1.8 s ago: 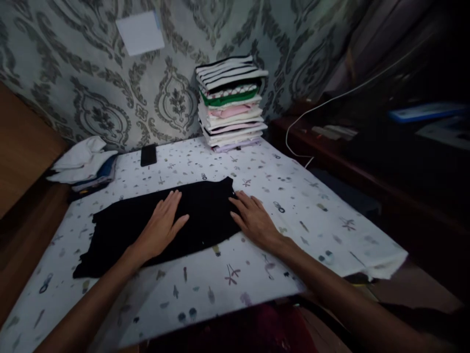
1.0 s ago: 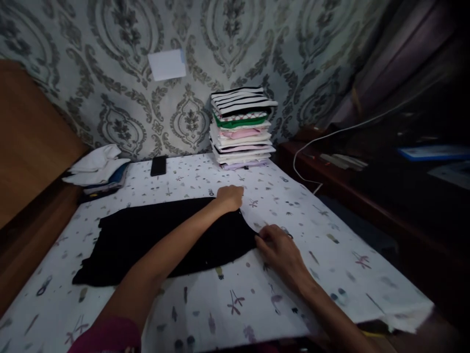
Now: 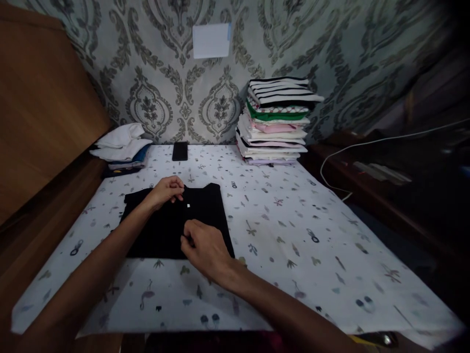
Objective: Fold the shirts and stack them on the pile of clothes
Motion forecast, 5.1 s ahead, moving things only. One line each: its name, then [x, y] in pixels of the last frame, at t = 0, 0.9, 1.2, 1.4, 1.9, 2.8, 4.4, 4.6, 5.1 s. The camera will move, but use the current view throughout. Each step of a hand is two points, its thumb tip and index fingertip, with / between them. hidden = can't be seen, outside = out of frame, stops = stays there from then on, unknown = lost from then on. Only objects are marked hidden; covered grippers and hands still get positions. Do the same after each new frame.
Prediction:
black shirt: [173, 224] [169, 219] [171, 219] [172, 219] [173, 220] [174, 220] [178, 222] [180, 219] [197, 222]
left hand: [186, 191]/[182, 188] [224, 255]/[230, 235] [224, 257]/[233, 238] [215, 242]/[223, 225] [215, 260]/[224, 250] [214, 260]/[217, 252] [133, 197]/[127, 196] [136, 187]/[130, 184] [215, 186]/[208, 184]
right hand: [185, 237]/[185, 242] [210, 186]/[216, 191] [212, 188]/[217, 188] [212, 188]/[212, 183] [207, 219]/[198, 216] [224, 258]/[224, 261] [119, 246]/[111, 248] [132, 237]/[128, 233] [209, 240]/[214, 230]

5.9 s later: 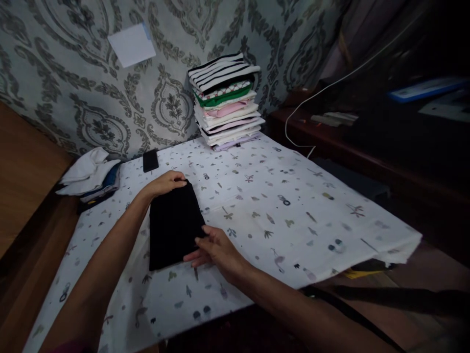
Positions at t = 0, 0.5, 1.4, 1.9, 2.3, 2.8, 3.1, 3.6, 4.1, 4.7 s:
black shirt: [175, 225] [175, 226] [170, 220] [169, 222] [169, 223] [167, 218] [167, 224] [176, 233] [175, 231] [176, 224]
left hand: [188, 185]/[184, 187] [189, 184]/[185, 189] [188, 250]/[189, 245] [184, 241]/[186, 245] [183, 240]/[186, 242] [192, 237]/[197, 226] [207, 242]/[206, 219] [159, 218]/[172, 223] [149, 199]/[151, 199] [181, 239]/[181, 227]
right hand: [196, 236]/[199, 225] [194, 226]/[195, 223] [204, 239]/[205, 235] [201, 241]/[202, 237] [198, 237]/[201, 236] [195, 214]/[187, 212] [168, 207]/[173, 192] [161, 209]/[166, 193] [158, 215]/[162, 196] [153, 209]/[148, 201]

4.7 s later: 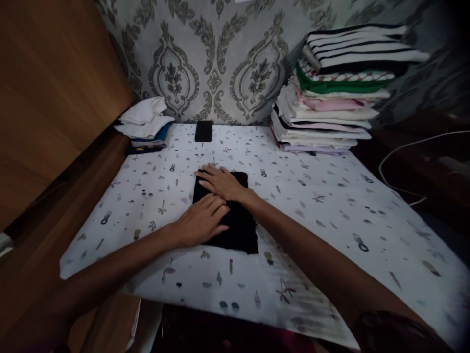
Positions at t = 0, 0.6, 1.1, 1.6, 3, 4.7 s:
black shirt: [229, 210] [224, 211] [227, 215] [247, 210] [382, 27] [359, 35]
left hand: [228, 227]/[229, 215] [219, 255]/[230, 230] [209, 230]/[205, 221] [223, 201]/[212, 184] [345, 20]/[338, 6] [147, 120]/[144, 118]
right hand: [201, 181]/[195, 171] [205, 168]/[201, 161] [229, 182]/[235, 174] [271, 190]/[270, 189] [423, 24]/[432, 11] [392, 3]/[391, 3]

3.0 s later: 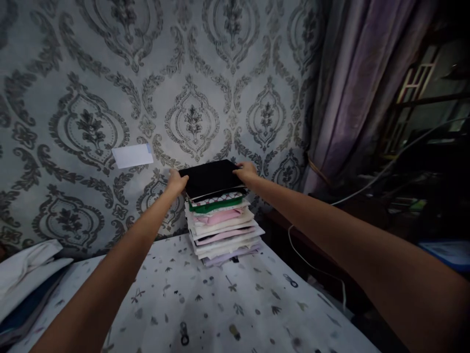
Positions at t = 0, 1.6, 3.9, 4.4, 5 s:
black shirt: [211, 177] [201, 182] [210, 181] stops
white T-shirt: [26, 265] [18, 265] outside outside outside
left hand: [190, 176]/[183, 170] outside outside unknown
right hand: [233, 172]/[233, 167] [204, 172]/[208, 169] outside outside [65, 319]/[79, 289]

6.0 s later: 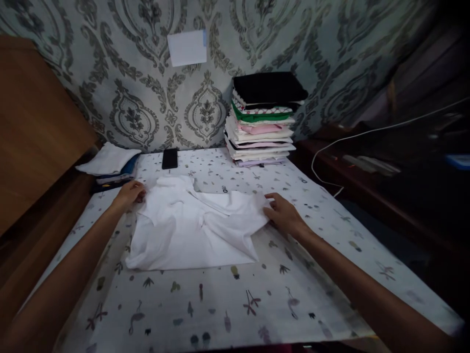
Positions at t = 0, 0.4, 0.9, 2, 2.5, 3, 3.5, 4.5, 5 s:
white T-shirt: [195, 226] [195, 225] [183, 195] [191, 212] [203, 222] [215, 211] [219, 209] [216, 223] [215, 223]
left hand: [146, 184]/[143, 186] [167, 177]/[159, 180] [145, 150]/[141, 151] unknown
right hand: [263, 208]/[261, 198] [244, 198]/[239, 199] [232, 160]/[234, 165] [274, 234]/[275, 243] [259, 207]/[256, 194] [276, 223]/[270, 210] [290, 209]/[289, 215] [300, 253]/[296, 234] unknown

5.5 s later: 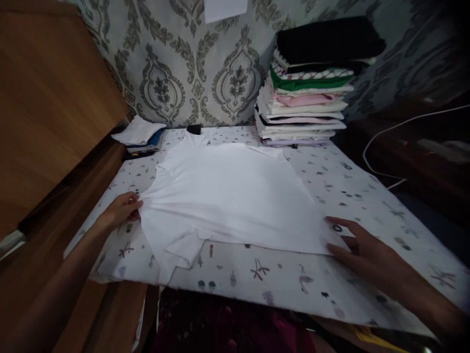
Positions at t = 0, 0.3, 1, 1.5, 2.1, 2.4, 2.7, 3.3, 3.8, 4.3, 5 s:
white T-shirt: [224, 196] [226, 197] [227, 200] [228, 203] [224, 204] [228, 202] [226, 201] [216, 196] [206, 190] [210, 192] [209, 194]
left hand: [148, 201]/[136, 202] [161, 220]/[150, 203] [154, 237]/[156, 227] [155, 238]/[159, 240] [179, 172]/[176, 162] [178, 160]/[175, 158] [222, 166]/[222, 157] [184, 134]/[188, 127] [189, 134]/[190, 133] [182, 131]/[187, 130] [180, 132]/[180, 137]
right hand: [325, 240]/[323, 220] [324, 240]/[323, 220] [326, 239]/[320, 219] [322, 224]/[317, 212] [268, 165]/[266, 156] [279, 156]/[275, 155] [229, 163]/[221, 159] [224, 140]/[219, 141] [199, 136]/[198, 135] [212, 131]/[207, 133] [213, 136]/[207, 134]

